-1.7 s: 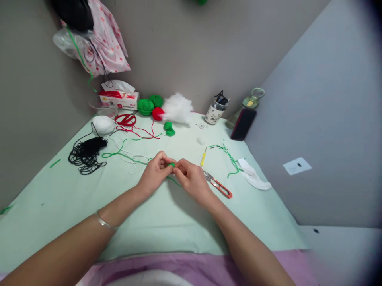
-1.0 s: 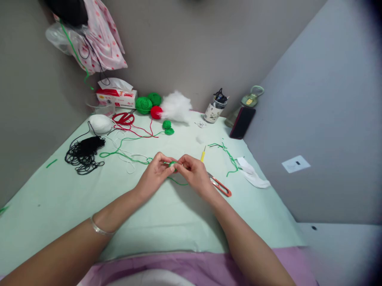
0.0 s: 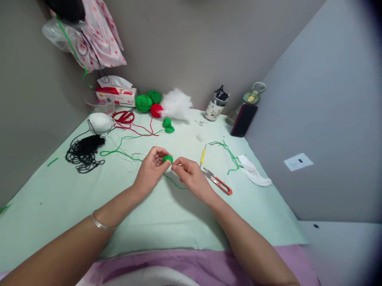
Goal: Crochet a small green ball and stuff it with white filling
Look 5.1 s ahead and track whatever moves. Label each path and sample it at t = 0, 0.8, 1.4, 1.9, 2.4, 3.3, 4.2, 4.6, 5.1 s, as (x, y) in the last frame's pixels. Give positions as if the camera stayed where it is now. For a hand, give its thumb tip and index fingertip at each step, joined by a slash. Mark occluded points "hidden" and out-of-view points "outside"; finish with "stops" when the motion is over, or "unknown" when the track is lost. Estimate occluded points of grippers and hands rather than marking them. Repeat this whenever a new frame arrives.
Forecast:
left hand: (173, 161)/(168, 156) (174, 161)/(173, 154) (174, 160)/(175, 151) (173, 157)/(177, 149) (174, 162)/(169, 157) (176, 164)/(173, 163) (176, 162)/(179, 161) (175, 166)/(173, 162) (176, 163)/(173, 159)
right hand: (172, 166)/(175, 173) (173, 159)/(176, 165) (172, 157)/(172, 169) (173, 157)/(172, 169) (172, 165)/(174, 172) (176, 165)/(178, 173) (174, 164)/(179, 170) (174, 166)/(174, 172) (174, 161)/(178, 171)

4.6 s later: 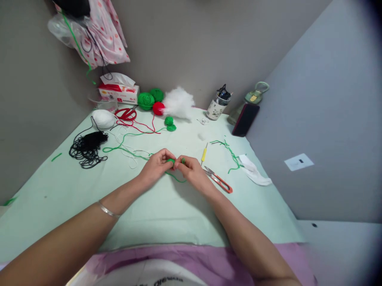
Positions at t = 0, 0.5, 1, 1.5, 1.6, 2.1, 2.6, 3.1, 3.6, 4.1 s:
small green crochet ball: (171, 162) (172, 158) (169, 159) (161, 150) (154, 145) (139, 136) (163, 155) (161, 152) (162, 152) (164, 157)
green working yarn strand: (177, 179) (177, 179) (177, 179) (167, 178) (167, 157) (170, 181) (163, 191) (165, 184) (164, 185) (163, 191)
left hand: (177, 164)/(175, 160) (178, 161)/(175, 157) (175, 161)/(173, 157) (167, 151)/(164, 148) (161, 145)/(159, 143) (145, 135)/(142, 135) (168, 157)/(167, 152) (166, 151)/(165, 150) (166, 150)/(164, 150) (171, 155)/(165, 152)
right hand: (176, 164)/(176, 170) (176, 159)/(180, 169) (173, 167)/(173, 172) (176, 163)/(173, 165) (178, 163)/(172, 164) (201, 213)/(193, 217) (166, 167)/(166, 165) (165, 184)/(174, 189) (170, 191)/(181, 196) (201, 159)/(200, 153)

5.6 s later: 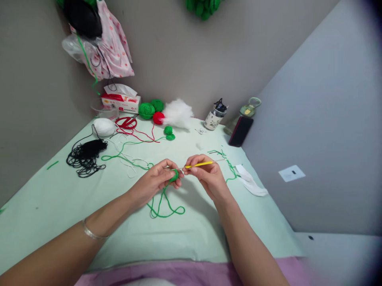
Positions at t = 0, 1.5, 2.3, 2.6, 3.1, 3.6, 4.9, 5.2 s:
small green crochet ball: (174, 175) (182, 168) (183, 175) (182, 174) (179, 177) (179, 180) (179, 186) (178, 185)
yellow-handled crochet hook: (199, 164) (195, 174) (205, 178) (201, 181) (198, 183) (211, 189) (223, 177) (223, 182)
green working yarn strand: (164, 203) (164, 199) (163, 160) (174, 165) (174, 163) (173, 161) (175, 166) (175, 166)
left hand: (177, 171)/(176, 172) (175, 161)/(178, 169) (169, 169)/(178, 172) (181, 181)/(192, 156) (183, 180)/(182, 162) (187, 187)/(175, 148) (181, 191)/(179, 146) (180, 190)/(180, 147)
right hand: (190, 168)/(192, 166) (182, 170)/(179, 163) (185, 172)/(184, 165) (184, 174)/(185, 166) (181, 175)/(182, 170) (190, 181)/(192, 176) (205, 178)/(198, 180) (201, 181)/(193, 183)

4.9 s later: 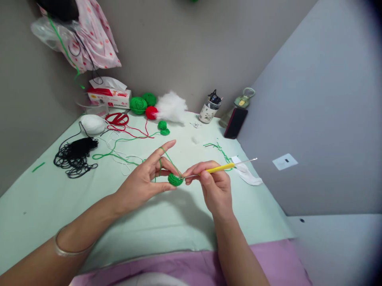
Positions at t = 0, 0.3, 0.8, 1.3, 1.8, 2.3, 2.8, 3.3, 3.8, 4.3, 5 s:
yellow-handled crochet hook: (218, 168) (218, 173) (218, 172) (218, 168) (215, 173) (209, 177) (221, 174) (220, 198) (222, 173) (229, 182) (229, 169)
left hand: (178, 185)/(174, 139) (176, 184)/(174, 141) (176, 184)/(175, 142) (177, 185)/(176, 143) (175, 184)/(177, 147) (178, 189)/(179, 153) (181, 183)/(175, 142) (182, 182)/(174, 147) (179, 184)/(179, 151) (179, 178)/(181, 151) (180, 182)/(186, 167)
right hand: (201, 171)/(194, 173) (197, 174)/(189, 176) (197, 174)/(190, 175) (200, 170)/(193, 174) (193, 175)/(185, 177) (190, 182)/(183, 184) (198, 174)/(192, 174) (194, 181)/(187, 177) (199, 173)/(191, 172) (207, 173)/(199, 172) (211, 167)/(203, 170)

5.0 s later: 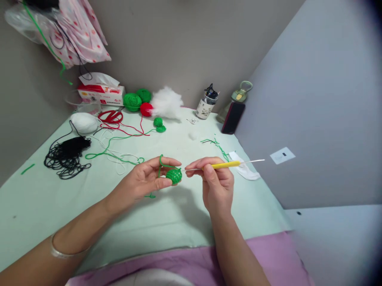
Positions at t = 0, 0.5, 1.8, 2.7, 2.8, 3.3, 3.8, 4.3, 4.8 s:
small green crochet ball: (174, 176) (174, 176) (174, 181) (171, 180) (172, 181) (171, 182) (170, 186) (169, 174) (173, 176)
yellow-handled crochet hook: (224, 165) (224, 166) (207, 172) (210, 166) (210, 163) (210, 162) (203, 172) (199, 211) (215, 199)
green working yarn strand: (165, 164) (164, 165) (167, 160) (165, 158) (166, 160) (166, 161) (169, 165) (161, 158) (165, 158)
left hand: (174, 180)/(180, 164) (173, 179)/(179, 167) (175, 186)/(172, 144) (175, 183)/(170, 140) (175, 185)/(171, 141) (172, 185)/(173, 143) (172, 189)/(176, 150) (176, 176)/(163, 139) (179, 180)/(166, 141)
right hand: (206, 164)/(198, 167) (205, 164)/(195, 166) (185, 174)/(181, 172) (191, 169)/(186, 168) (194, 167)/(188, 168) (193, 167)/(186, 171) (184, 178)/(178, 181) (180, 185)/(170, 180) (187, 180)/(179, 174)

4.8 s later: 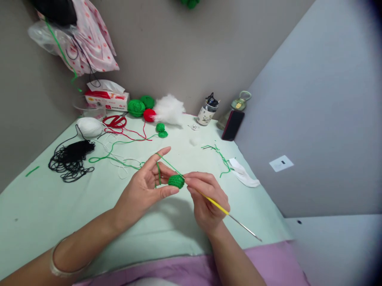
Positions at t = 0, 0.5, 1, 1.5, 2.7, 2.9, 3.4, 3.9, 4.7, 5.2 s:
small green crochet ball: (176, 182) (175, 181) (177, 184) (174, 176) (177, 182) (178, 185) (177, 186) (176, 188) (177, 202) (175, 185)
yellow-handled crochet hook: (217, 206) (219, 187) (211, 169) (215, 181) (217, 175) (211, 179) (212, 178) (215, 170) (202, 183) (209, 183)
green working yarn strand: (169, 164) (168, 163) (172, 165) (169, 162) (172, 166) (170, 165) (169, 166) (171, 169) (179, 182) (171, 168)
left hand: (182, 186)/(169, 148) (180, 185)/(170, 148) (177, 186)/(178, 153) (176, 176)/(175, 155) (179, 184)/(180, 162) (181, 190)/(174, 148) (180, 191)/(174, 148) (180, 193)/(178, 152) (178, 203)/(187, 170) (180, 190)/(174, 155)
right hand: (190, 186)/(184, 180) (197, 180)/(190, 178) (201, 169)/(194, 172) (193, 175)/(188, 172) (198, 173)/(191, 173) (191, 177)/(186, 177) (192, 177)/(186, 178) (200, 173)/(192, 178) (187, 193)/(183, 199) (187, 185)/(180, 188)

